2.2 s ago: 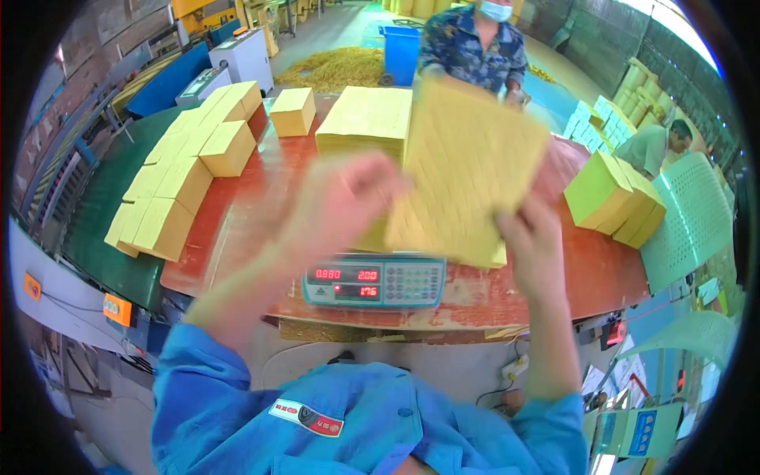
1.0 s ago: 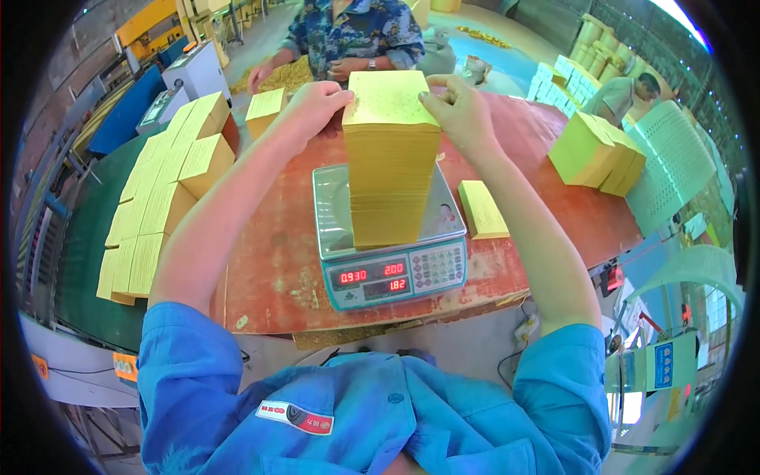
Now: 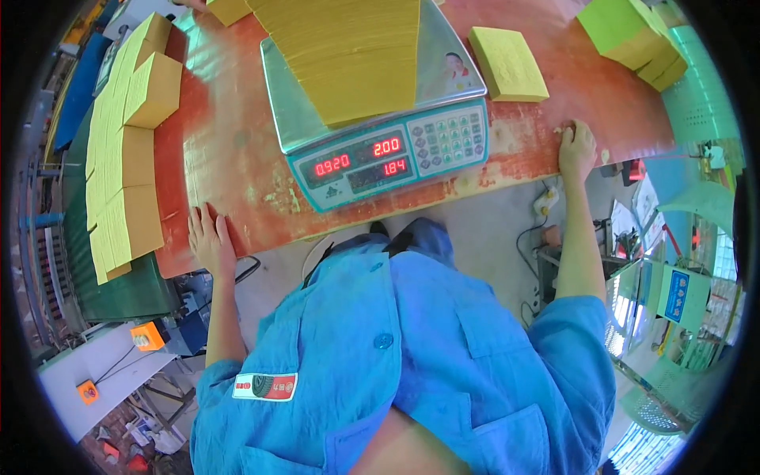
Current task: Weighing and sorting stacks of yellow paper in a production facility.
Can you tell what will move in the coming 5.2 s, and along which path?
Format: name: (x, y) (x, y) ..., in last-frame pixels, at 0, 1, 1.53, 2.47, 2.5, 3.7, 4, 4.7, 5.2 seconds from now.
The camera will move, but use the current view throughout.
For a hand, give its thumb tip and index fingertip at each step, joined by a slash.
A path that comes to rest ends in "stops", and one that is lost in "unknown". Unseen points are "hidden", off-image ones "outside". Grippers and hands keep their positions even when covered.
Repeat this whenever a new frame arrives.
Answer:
thin bundle of yellow sheets: outside outside outside (480, 60) (480, 61) hidden hidden hidden hidden
tall yellow paper stack: (350, 53) (350, 53) (350, 53) (350, 53) (350, 53) (321, 21) (331, 38) (499, 74) (617, 96)
left hand: (219, 219)/(202, 205) outside outside (359, 234)/(363, 216) (346, 246)/(351, 228) outside outside/(275, 8) (416, 44)/(420, 44) (575, 102)/(559, 64)
right hand: (570, 130)/(575, 120) (568, 133)/(574, 124) (568, 131)/(575, 121) (520, 51)/(506, 35) (518, 52)/(504, 37) (389, 5)/(366, 15) (418, 119)/(411, 106) (539, 126)/(518, 105) (629, 125)/(628, 106)

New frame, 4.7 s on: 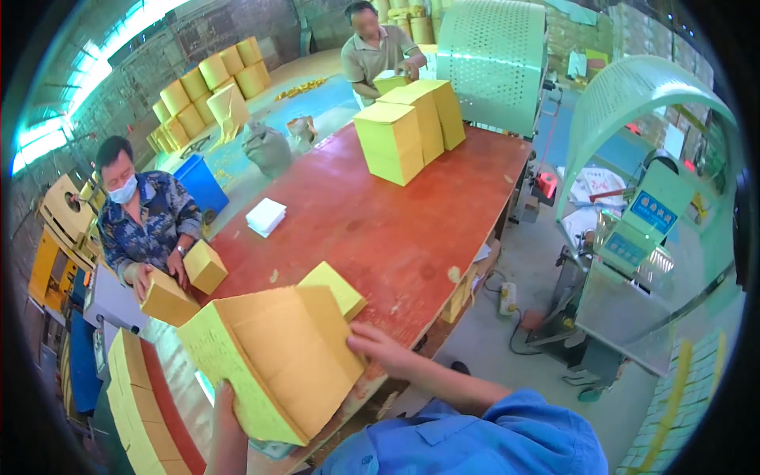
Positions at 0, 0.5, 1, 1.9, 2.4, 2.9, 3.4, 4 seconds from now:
tall yellow paper stack: (273, 359) (407, 232) (408, 243) (351, 224) (351, 184) (363, 161) stops
left hand: (224, 380)/(241, 363) (375, 286)/(348, 269) (377, 307)/(370, 295) (318, 237)/(323, 239) (327, 176)/(334, 184) (346, 156)/(348, 171) stops
right hand: (348, 342)/(336, 334) (450, 225)/(439, 209) (450, 223)/(438, 207) (392, 216)/(381, 233) (390, 187)/(383, 199) (395, 122)/(384, 115) (391, 125)/(380, 128) (393, 124)/(383, 127)

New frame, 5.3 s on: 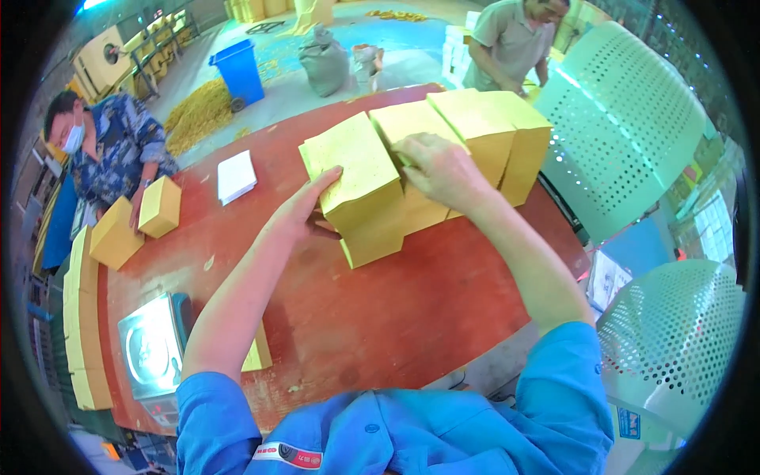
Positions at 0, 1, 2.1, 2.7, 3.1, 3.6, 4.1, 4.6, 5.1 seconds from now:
tall yellow paper stack: (354, 190) (353, 185) (359, 120) (363, 138) stops
tall yellow paper stack: (413, 166) (405, 167) (407, 111) (411, 128) stops
tall yellow paper stack: (477, 142) (469, 149) (455, 106) (448, 126) stops
tall yellow paper stack: (522, 145) (520, 147) (495, 102) (479, 127) stops
left hand: (337, 168)/(343, 181) (362, 257)/(352, 238) (358, 183)/(346, 165) (329, 392)/(332, 383) (240, 466)/(243, 461) (190, 467)/(184, 458) (96, 398)/(88, 392) (96, 380)/(90, 376) (95, 377)/(89, 369)
right hand: (410, 167)/(404, 150) (515, 203)/(523, 180) (486, 156)/(496, 139) (489, 202)/(490, 190) (261, 410)/(243, 409) (206, 463)/(201, 459) (169, 437)/(166, 434) (160, 421)/(156, 415) (160, 418)/(156, 413)

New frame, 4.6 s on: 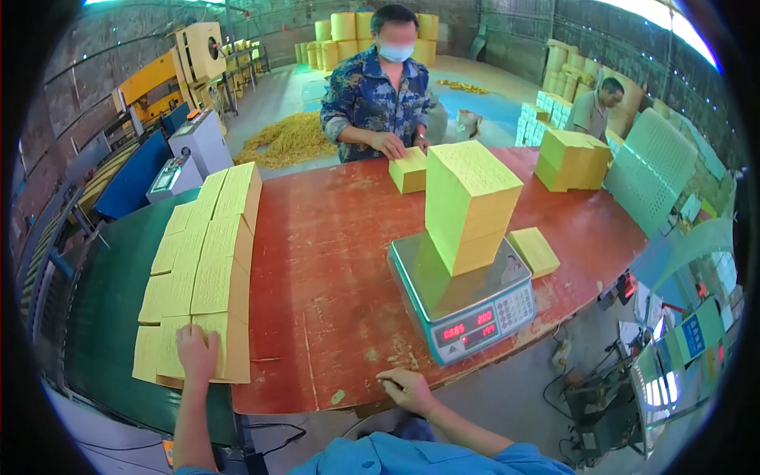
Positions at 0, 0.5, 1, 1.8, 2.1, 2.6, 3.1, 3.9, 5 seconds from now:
short yellow paper stack: (221, 347) (222, 345) (226, 344) (325, 350) stops
left hand: (213, 341)/(200, 332) (214, 335)/(201, 323) (206, 334)/(203, 333) (305, 338)/(276, 312) (328, 335)/(311, 311) (329, 337)/(309, 314) (330, 336)/(311, 312) (335, 337)/(313, 315) (339, 338)/(317, 315)
right hand: (385, 383)/(380, 376) (388, 379)/(383, 372) (388, 377)/(383, 371) (412, 392)/(405, 387) (531, 339)/(528, 337) (563, 288)/(562, 282) stops

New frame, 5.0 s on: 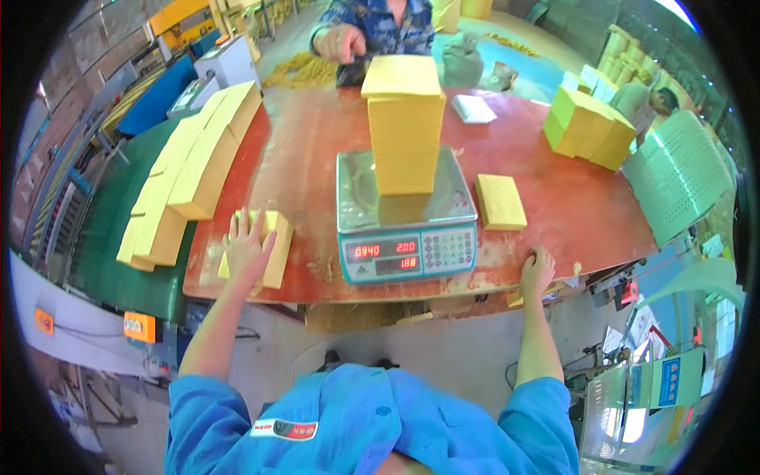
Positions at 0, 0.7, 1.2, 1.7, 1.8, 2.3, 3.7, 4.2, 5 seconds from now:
short yellow paper stack: (260, 248) (262, 249) (264, 257) (265, 267) (261, 267) (266, 264) stops
right hand: (533, 258)/(534, 251) (358, 328)/(352, 322) (304, 328)/(305, 319) (286, 310)/(281, 307) (286, 309)/(279, 306) (287, 310)/(278, 308) (309, 319)/(304, 319) (309, 317)/(301, 317) (305, 311)/(297, 311)

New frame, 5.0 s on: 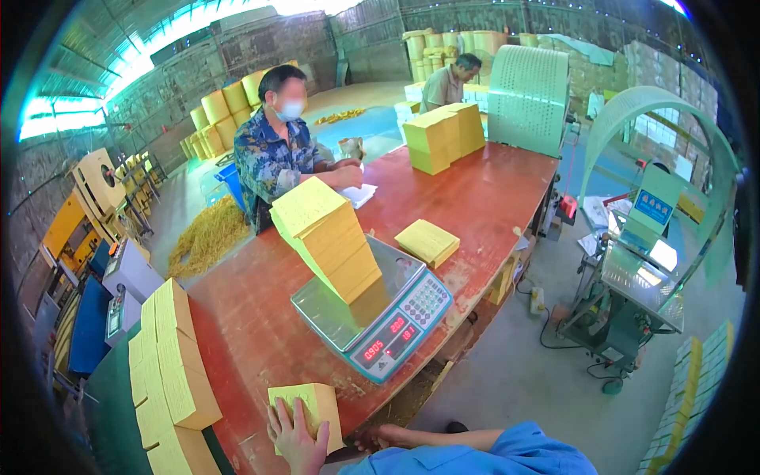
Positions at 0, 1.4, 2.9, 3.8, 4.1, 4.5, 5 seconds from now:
short yellow paper stack: (305, 418) (306, 414) (297, 383) (344, 270) stops
short yellow paper stack: (192, 397) (192, 397) (192, 397) (192, 397) (197, 404) (212, 401) (313, 417)
left hand: (325, 425)/(295, 401) (332, 422)/(302, 401) (267, 405)/(277, 384) (240, 385)/(229, 384) (192, 397)/(168, 393) (209, 402)/(185, 390) (314, 453)/(290, 413)
right hand: (361, 435)/(355, 441) (358, 434)/(347, 446) (339, 398)/(316, 372) (375, 277)/(346, 261) (338, 356)/(317, 332) (335, 409)/(318, 391) (305, 399)/(288, 379)

